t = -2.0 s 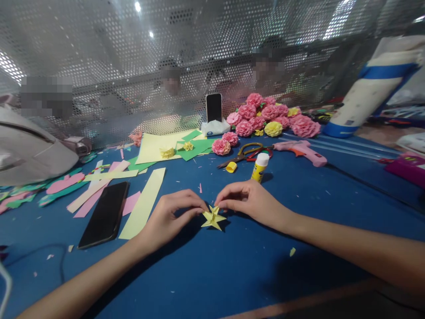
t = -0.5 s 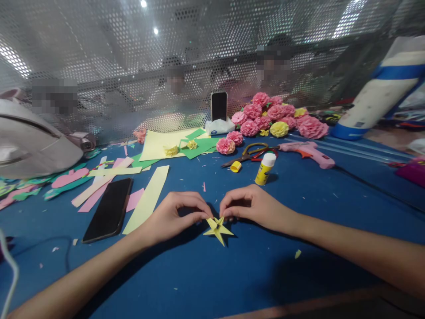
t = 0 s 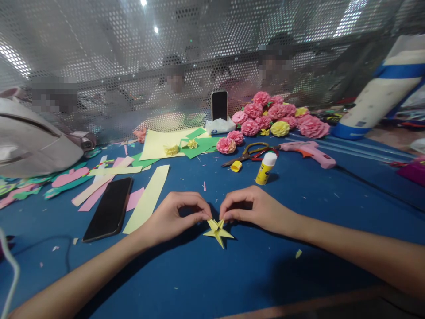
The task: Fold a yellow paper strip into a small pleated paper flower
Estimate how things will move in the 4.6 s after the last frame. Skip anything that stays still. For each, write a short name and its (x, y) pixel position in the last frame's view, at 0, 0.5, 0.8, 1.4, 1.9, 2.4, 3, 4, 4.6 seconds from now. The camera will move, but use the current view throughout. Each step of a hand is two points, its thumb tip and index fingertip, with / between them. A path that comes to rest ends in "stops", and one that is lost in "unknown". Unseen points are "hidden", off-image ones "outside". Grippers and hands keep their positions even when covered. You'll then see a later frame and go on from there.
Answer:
folded yellow paper flower: (217, 231) (219, 229) (221, 231) (225, 235) (222, 224) (223, 226) (222, 219) (220, 223) (219, 225)
left hand: (210, 214)/(212, 221) (212, 214)/(214, 220) (215, 218)/(218, 223) (218, 219)/(220, 223) (221, 219)/(218, 210) (224, 222)/(218, 218) (219, 218)/(221, 211) (212, 211)/(211, 211) (217, 220)/(211, 211)
right hand: (222, 218)/(220, 220) (225, 228)/(220, 222) (226, 228)/(223, 228) (226, 228)/(223, 230) (229, 223)/(227, 223) (227, 223)/(224, 223) (229, 217)/(229, 219) (229, 212)/(229, 212) (230, 216)/(229, 218)

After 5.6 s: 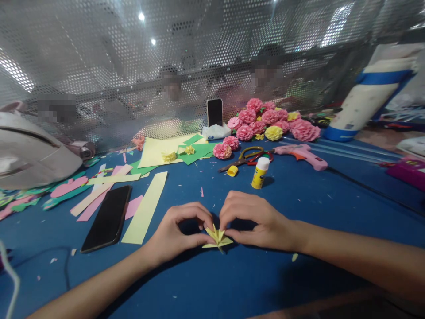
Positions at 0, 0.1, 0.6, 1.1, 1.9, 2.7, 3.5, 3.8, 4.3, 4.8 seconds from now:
folded yellow paper flower: (218, 238) (218, 241) (221, 248) (223, 252) (221, 247) (223, 245) (220, 232) (219, 236) (221, 247) (215, 228)
left hand: (222, 244)/(215, 234) (222, 243)/(215, 234) (221, 248)/(218, 239) (221, 253)/(221, 245) (216, 246)/(215, 243) (217, 243)/(217, 242) (208, 230)/(209, 234) (215, 241)/(213, 231) (217, 239)/(222, 238) (207, 224)/(205, 231)
right hand: (225, 232)/(223, 234) (224, 235)/(221, 235) (226, 241)/(219, 236) (227, 246)/(223, 244) (230, 242)/(223, 241) (229, 237)/(223, 238) (227, 227)/(222, 225) (227, 227)/(220, 229) (225, 230)/(221, 232) (225, 213)/(213, 211)

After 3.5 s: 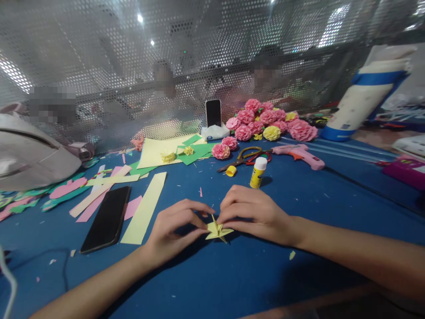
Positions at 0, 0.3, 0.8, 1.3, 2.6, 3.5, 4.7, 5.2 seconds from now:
folded yellow paper flower: (218, 231) (217, 234) (219, 246) (214, 227) (213, 217) (216, 211) (214, 212) (217, 209)
left hand: (207, 229)/(207, 232) (214, 240)/(211, 230) (215, 238)/(220, 237) (206, 224)/(203, 230) (203, 217)/(202, 220) (209, 220)/(214, 213) (204, 212)/(212, 213) (211, 219)/(215, 209)
right hand: (225, 226)/(220, 224) (225, 226)/(218, 228) (223, 229)/(219, 231) (223, 212)/(211, 210) (215, 234)/(210, 209) (217, 219)/(207, 201) (222, 210)/(204, 196) (223, 204)/(206, 193)

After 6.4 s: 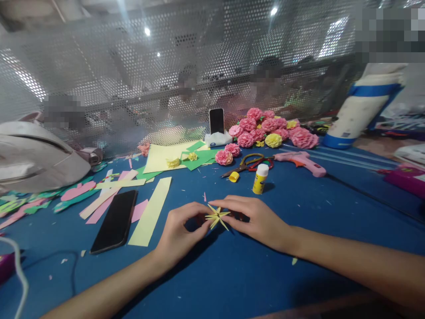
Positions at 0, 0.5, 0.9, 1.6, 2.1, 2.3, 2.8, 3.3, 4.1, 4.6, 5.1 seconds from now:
folded yellow paper flower: (218, 217) (217, 220) (220, 211) (220, 213) (219, 212) (218, 213) (215, 216) (216, 218) (219, 228) (221, 242) (215, 216)
left hand: (213, 219)/(217, 219) (214, 221)/(216, 222) (210, 220)/(219, 214) (212, 224)/(218, 213) (209, 222)/(218, 215) (207, 220)/(217, 216) (213, 218)/(213, 219) (211, 218)/(212, 218) (217, 228)/(220, 229) (215, 238)/(224, 242) (217, 218)/(213, 208)
right hand: (221, 218)/(209, 204) (220, 221)/(208, 209) (223, 211)/(211, 200) (223, 211)/(211, 201) (223, 210)/(211, 202) (222, 212)/(210, 203) (219, 217)/(208, 204) (223, 223)/(224, 214) (223, 229)/(223, 229) (231, 236)/(228, 246) (223, 216)/(221, 215)

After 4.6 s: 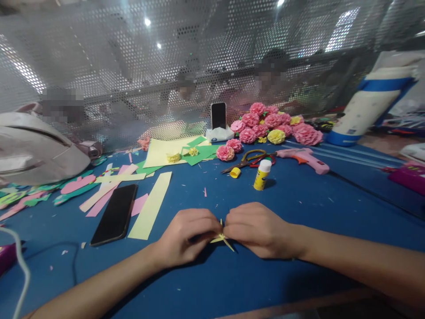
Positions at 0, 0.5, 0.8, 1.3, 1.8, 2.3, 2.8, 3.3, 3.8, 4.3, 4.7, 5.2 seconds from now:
folded yellow paper flower: (222, 237) (216, 211) (217, 211) (217, 211) (216, 208) (215, 205) (215, 206) (217, 208) (215, 205) stops
left hand: (216, 233)/(225, 237) (217, 213)/(214, 203) (217, 215)/(214, 208) (213, 214)/(216, 209) (216, 214)/(212, 199) (211, 209)/(215, 194) (212, 209)/(216, 193) (213, 209)/(216, 193) (215, 213)/(215, 190) (216, 214)/(220, 197) (217, 215)/(217, 192) (215, 215)/(215, 196)
right hand: (232, 231)/(228, 241) (224, 211)/(222, 210) (220, 218)/(219, 208) (218, 216)/(218, 208) (218, 216)/(218, 207) (221, 210)/(223, 197) (221, 209)/(222, 196) (221, 207)/(222, 198) (222, 210)/(224, 199) (224, 212)/(224, 195) (224, 210)/(223, 197) (222, 210)/(222, 200)

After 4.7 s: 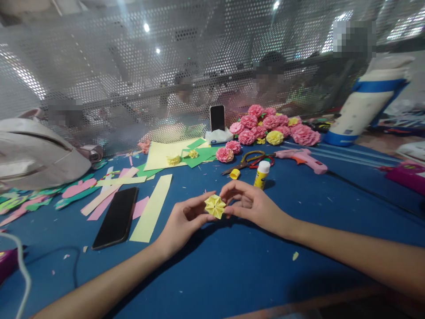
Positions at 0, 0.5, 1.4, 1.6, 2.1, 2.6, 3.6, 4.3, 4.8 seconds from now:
left hand: (217, 216)/(217, 193) (215, 216)/(215, 198) (212, 208)/(213, 197) (211, 208)/(212, 194) (212, 208)/(214, 200) (211, 205)/(212, 194) (210, 206)/(213, 196) (211, 210)/(216, 199) (214, 213)/(217, 202)
right hand: (224, 212)/(223, 198) (222, 211)/(222, 201) (220, 208)/(218, 204) (223, 205)/(217, 195) (227, 207)/(215, 201) (227, 207)/(216, 194) (224, 205)/(218, 202) (221, 209)/(220, 211) (222, 207)/(220, 208)

